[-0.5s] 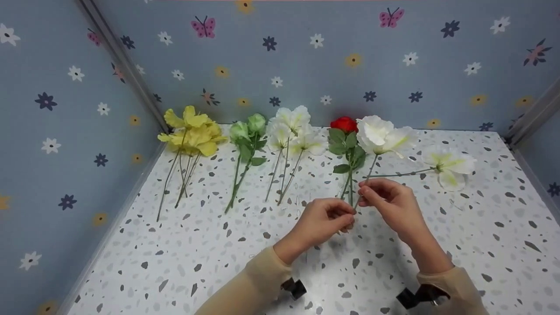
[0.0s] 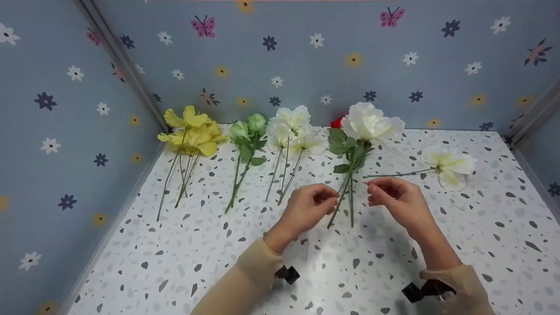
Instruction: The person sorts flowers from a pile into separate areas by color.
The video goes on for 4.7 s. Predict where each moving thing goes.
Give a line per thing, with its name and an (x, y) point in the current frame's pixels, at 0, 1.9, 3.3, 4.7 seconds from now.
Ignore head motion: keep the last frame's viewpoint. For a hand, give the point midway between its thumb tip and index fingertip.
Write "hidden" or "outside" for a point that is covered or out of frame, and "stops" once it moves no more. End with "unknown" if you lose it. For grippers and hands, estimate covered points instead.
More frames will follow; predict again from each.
white flower with green stem: (366, 133) (288, 132) stops
white flower with green stem: (442, 167) hidden (370, 153) (365, 137)
left hand: (331, 195) (275, 174) (345, 223) (325, 205)

